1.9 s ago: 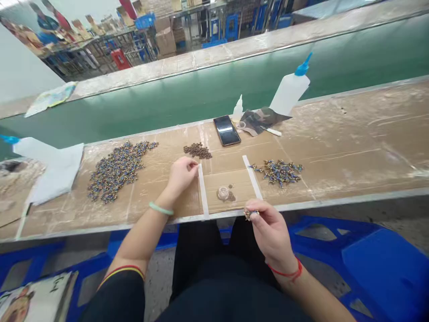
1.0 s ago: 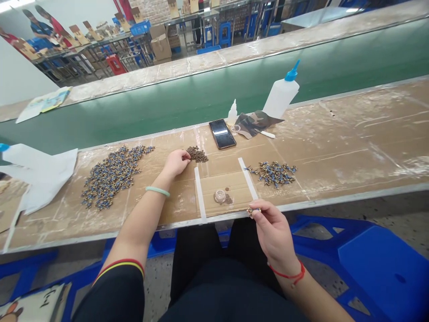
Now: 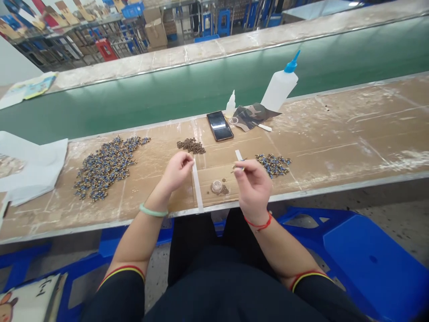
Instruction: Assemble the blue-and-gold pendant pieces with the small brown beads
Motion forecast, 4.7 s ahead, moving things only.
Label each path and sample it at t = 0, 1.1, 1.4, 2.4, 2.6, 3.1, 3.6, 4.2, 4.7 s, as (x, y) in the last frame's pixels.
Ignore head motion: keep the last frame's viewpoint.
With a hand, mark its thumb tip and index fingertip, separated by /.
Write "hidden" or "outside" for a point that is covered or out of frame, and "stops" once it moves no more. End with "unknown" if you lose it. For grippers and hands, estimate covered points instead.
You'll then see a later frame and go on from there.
blue-and-gold pendant piece: (237, 170) (267, 182) (269, 185) (242, 188) (241, 187) (236, 173) (286, 180) (256, 179) (251, 175)
small brown bead: (193, 161) hidden hidden (206, 196) (214, 201) (244, 218) hidden hidden hidden
left hand: (192, 164)/(192, 167) (205, 190)/(204, 196) (206, 191)/(206, 194) (213, 194)/(203, 198) (219, 201)/(213, 205) (242, 215)/(241, 216) (258, 216)/(257, 219) (266, 238)/(244, 230) (259, 228)/(243, 223)
right hand: (239, 170)/(236, 167) (266, 181)/(264, 179) (271, 182)/(268, 182) (240, 188)/(238, 185) (236, 186)/(235, 184) (240, 169)/(235, 169) (289, 184)/(281, 180) (261, 177)/(254, 173) (257, 172)/(254, 171)

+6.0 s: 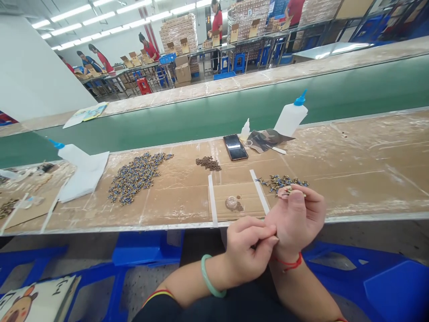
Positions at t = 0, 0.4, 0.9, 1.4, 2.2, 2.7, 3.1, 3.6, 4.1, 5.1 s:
blue-and-gold pendant piece: (286, 191) (278, 193) (259, 196) (252, 204) (245, 209) (244, 209) (232, 204) (226, 212) (223, 216) (222, 215)
small brown bead: hidden (272, 241) (235, 222) (207, 207) (211, 211) (213, 210) (215, 208) (219, 212) (219, 216) (218, 217)
left hand: (276, 237)/(277, 235) (277, 243)/(270, 241) (224, 201)/(229, 205) (205, 205)/(207, 204) (209, 208)/(211, 208) (210, 207)/(213, 208) (215, 210)/(216, 209) (218, 216)/(218, 214) (219, 220)/(219, 217) (221, 222)/(222, 218)
right hand: (293, 188)/(295, 190) (284, 189)/(279, 189) (256, 195)/(254, 193) (248, 202)/(247, 203) (243, 207)/(240, 207) (245, 208)/(242, 208) (232, 203)/(232, 206) (228, 209)/(228, 213) (227, 216)/(227, 215) (226, 217)/(227, 215)

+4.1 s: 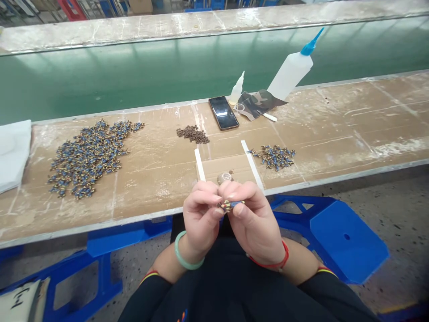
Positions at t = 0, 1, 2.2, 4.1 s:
left hand: (223, 210)/(222, 207) (223, 211)/(224, 207) (236, 224)/(231, 205) (236, 226)/(240, 189)

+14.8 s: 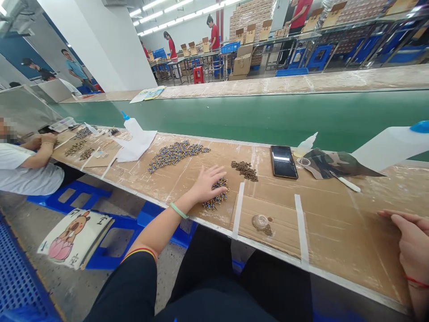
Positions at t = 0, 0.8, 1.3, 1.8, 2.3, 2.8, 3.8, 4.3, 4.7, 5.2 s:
blue-and-gold pendant piece: hidden (195, 194) (194, 203) (233, 229) (255, 247) (255, 247) (319, 246) (333, 248) (313, 245) (330, 250)
small brown bead: hidden hidden hidden hidden hidden hidden hidden hidden (232, 170) (245, 184)
left hand: (225, 188)/(225, 174) (191, 199)/(194, 197) (191, 203)/(193, 206) (231, 227)/(229, 229) (259, 252)/(252, 251) (253, 244)/(249, 255) (235, 171)/(234, 172) (235, 174)/(232, 176) (231, 171)/(229, 174) (251, 189)/(244, 191)

